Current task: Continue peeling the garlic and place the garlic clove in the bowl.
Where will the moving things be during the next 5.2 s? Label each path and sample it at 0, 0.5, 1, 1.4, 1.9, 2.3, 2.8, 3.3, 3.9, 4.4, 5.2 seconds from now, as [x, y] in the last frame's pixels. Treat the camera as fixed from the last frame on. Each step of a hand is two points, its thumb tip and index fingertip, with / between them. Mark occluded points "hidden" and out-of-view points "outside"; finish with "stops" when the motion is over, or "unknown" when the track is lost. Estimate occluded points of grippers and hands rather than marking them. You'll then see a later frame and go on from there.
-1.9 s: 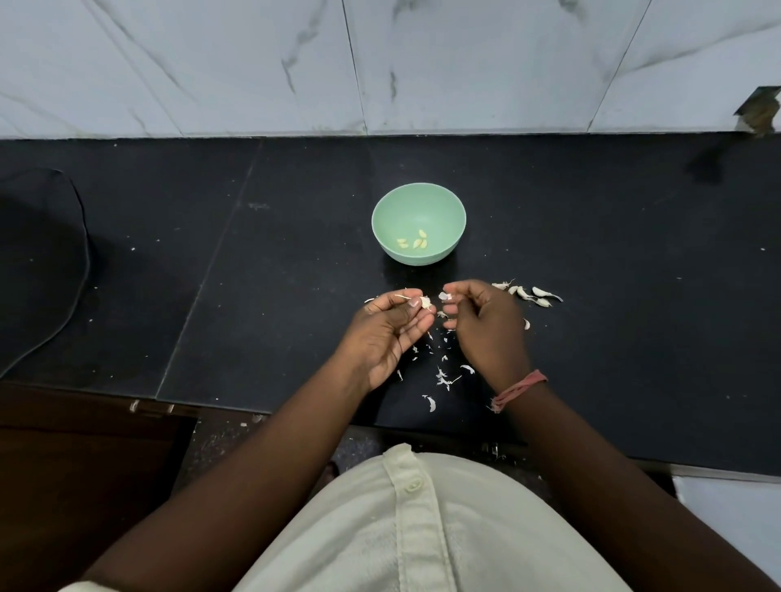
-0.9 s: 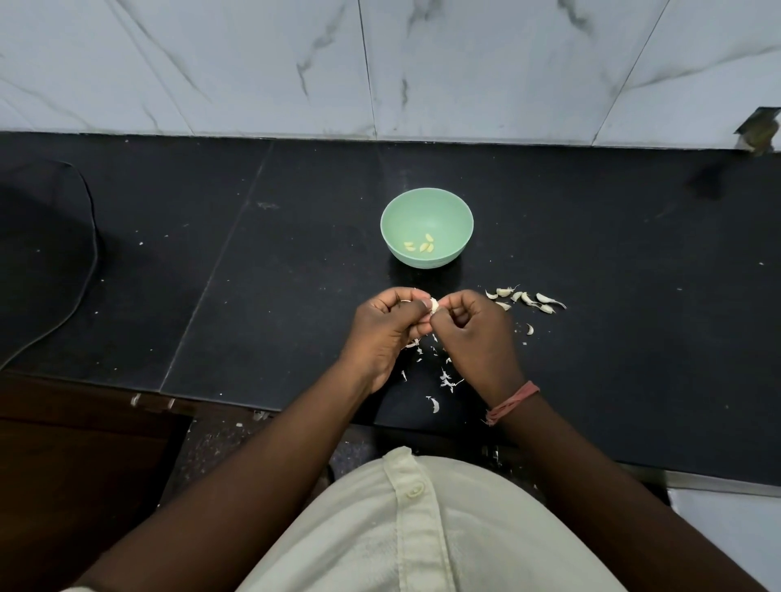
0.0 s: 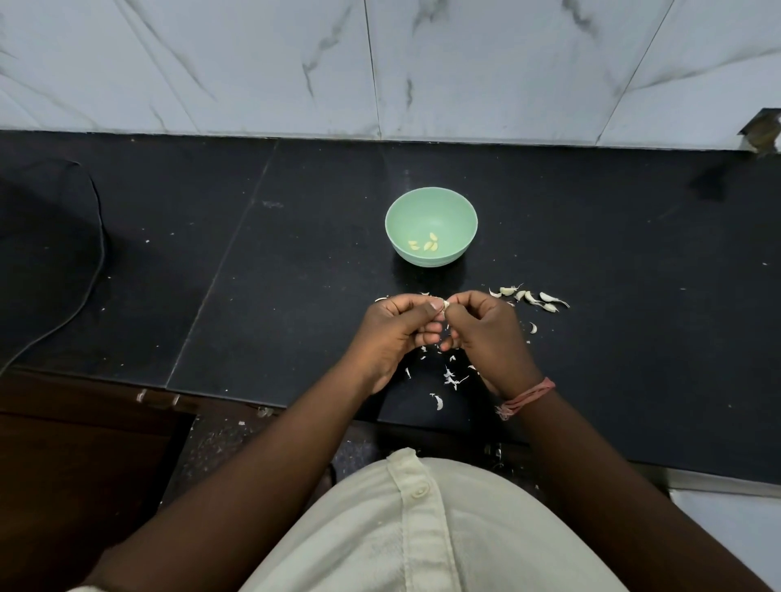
small garlic clove: [444, 305] [432, 307] [428, 307] [430, 306] [428, 304] [428, 307] [428, 303] [433, 309] [434, 299] [429, 302] [431, 308]
left hand: [436, 305]/[443, 309] [428, 311]/[431, 307] [429, 315]/[427, 305] [423, 310]/[429, 311] [421, 313]/[428, 305] [417, 307]/[419, 298] [423, 305]/[423, 299] [431, 306]/[431, 305] [427, 306]/[433, 298] [424, 305]/[427, 297] [424, 306]/[431, 304]
right hand: [449, 312]/[441, 317] [445, 304]/[444, 311] [437, 307]/[430, 307] [437, 311]/[427, 313] [439, 309]/[430, 312] [440, 304]/[428, 300] [438, 305]/[432, 307] [441, 318]/[444, 323] [452, 302]/[444, 301] [438, 301]/[430, 308] [435, 313]/[429, 312]

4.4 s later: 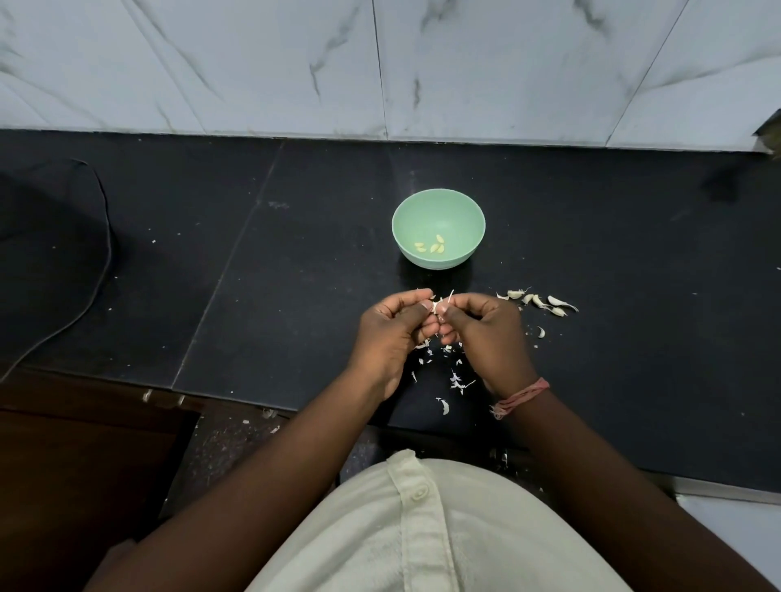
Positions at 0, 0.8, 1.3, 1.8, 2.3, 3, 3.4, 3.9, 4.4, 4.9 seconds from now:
small garlic clove: [436, 306] [438, 313] [432, 297] [433, 301] [425, 297] [430, 296] [428, 293] [426, 289] [421, 291] [418, 300]
left hand: [431, 309]/[433, 301] [431, 311]/[438, 308] [432, 304]/[432, 291] [425, 309]/[436, 294] [416, 300]/[422, 293] [423, 300]/[430, 293] [421, 295]/[426, 282] [421, 297]/[425, 280] [416, 296]/[421, 287] [414, 308]/[419, 302]
right hand: [444, 306]/[437, 312] [442, 318]/[436, 317] [451, 301]/[444, 314] [436, 308]/[431, 311] [441, 311]/[428, 289] [449, 300]/[439, 303] [443, 295]/[436, 303] [437, 288]/[429, 307] [458, 300]/[441, 288] [426, 308]/[418, 303]

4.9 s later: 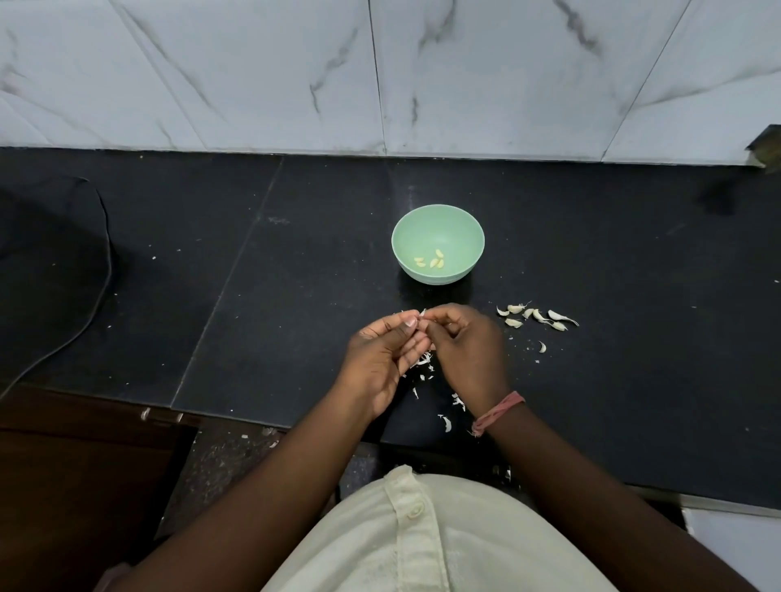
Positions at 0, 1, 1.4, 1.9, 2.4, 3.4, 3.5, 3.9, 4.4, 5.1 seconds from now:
small garlic clove: [419, 316] [407, 325] [412, 326] [420, 332] [413, 331] stops
left hand: [415, 325]/[420, 319] [407, 335]/[407, 319] [406, 329]/[409, 320] [411, 333]/[416, 324] [405, 331]/[406, 320] [413, 329]/[407, 314] [412, 329]/[406, 314] [409, 324]/[407, 312] [410, 327]/[402, 308] [412, 332]/[405, 314]
right hand: [427, 325]/[419, 320] [438, 339]/[417, 326] [420, 331]/[415, 327] [432, 334]/[423, 336] [431, 310]/[444, 341] [422, 323]/[436, 313] [422, 324]/[439, 315] [428, 320]/[432, 308] [442, 310]/[433, 319] [423, 328]/[413, 327]

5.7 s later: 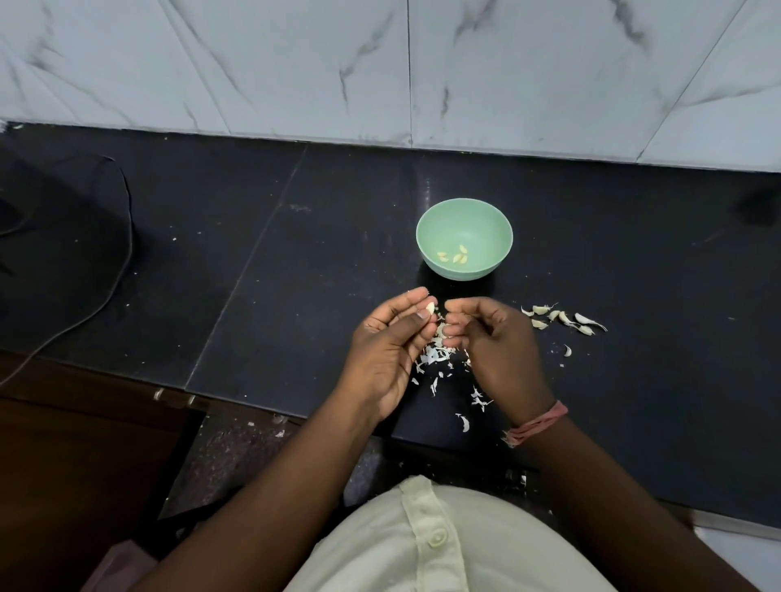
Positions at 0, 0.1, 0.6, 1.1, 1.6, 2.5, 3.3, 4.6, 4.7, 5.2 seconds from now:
small garlic clove: [431, 308] [428, 307] [431, 308] [442, 310] [441, 314] [434, 314] [442, 289] [454, 288] [458, 287] [447, 266]
left hand: [427, 315]/[426, 295] [426, 314]/[425, 297] [423, 310]/[421, 299] [435, 316]/[434, 302] [433, 315]/[431, 307] [430, 316]/[426, 305] [431, 292]/[426, 286] [450, 284]/[462, 303] [452, 283]/[466, 304] [452, 272]/[448, 283]
right hand: [465, 321]/[448, 309] [460, 321]/[447, 305] [433, 320]/[437, 310] [448, 309]/[442, 310] [447, 312]/[436, 317] [446, 314]/[440, 315] [448, 288]/[443, 284] [474, 289]/[464, 282] [477, 286]/[469, 278] [497, 267]/[484, 277]

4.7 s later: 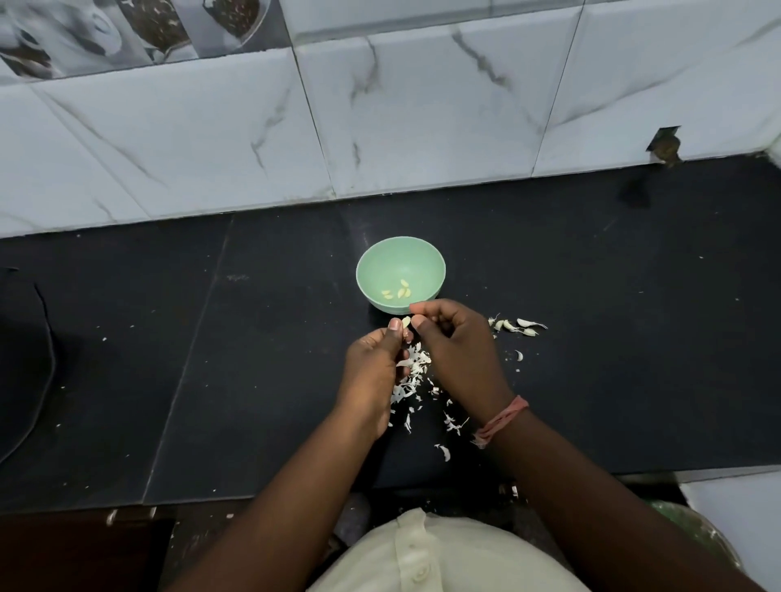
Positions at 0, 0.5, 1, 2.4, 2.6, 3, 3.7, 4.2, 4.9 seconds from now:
small garlic clove: [406, 321] [393, 303] [391, 298] [396, 280] stops
garlic clove with pointed tip: [527, 323] [527, 323] [527, 323] hidden [455, 351] [439, 359] [432, 356] [427, 353] [414, 351]
left hand: [399, 320]/[416, 336] [397, 308]/[397, 319] [393, 298]/[391, 314] [430, 340]/[445, 337] [424, 354]/[434, 348] [421, 365]/[431, 356] [419, 368]/[430, 358] [426, 364]/[429, 361] [409, 357]/[417, 347]
right hand: [422, 318]/[413, 312] [436, 296]/[426, 307] [432, 311]/[421, 322] [514, 316]/[503, 308] [460, 356]/[447, 359] [450, 370]/[447, 383] [436, 368]/[439, 370] [441, 357]/[439, 349] [425, 348]/[417, 353]

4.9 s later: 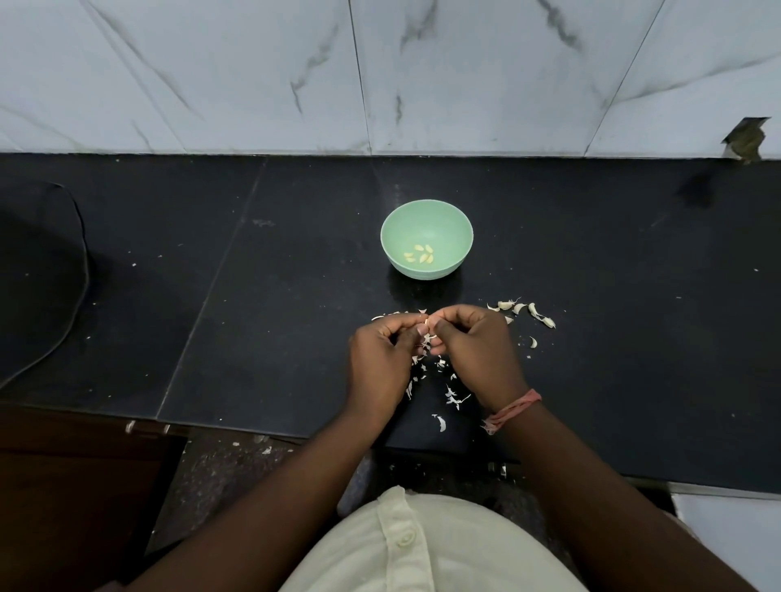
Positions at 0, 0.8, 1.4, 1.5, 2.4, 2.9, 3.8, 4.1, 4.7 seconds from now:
garlic clove with pointed tip: [426, 322] [411, 322] [418, 323] [421, 324] [422, 333] [429, 328] [415, 336] stops
left hand: [420, 327]/[429, 318] [414, 330]/[415, 315] [415, 331]/[421, 316] [417, 330]/[422, 318] [414, 334]/[418, 323] [428, 336]/[426, 323] [406, 338]/[405, 335] [405, 338]/[409, 329] [408, 340]/[412, 334]
right hand: [437, 320]/[429, 324] [437, 324]/[425, 334] [432, 323]/[443, 328] [433, 325]/[434, 321] [431, 337]/[424, 338] [438, 333]/[423, 338] [435, 333]/[435, 327] [424, 333]/[419, 337] [423, 336]/[417, 338]

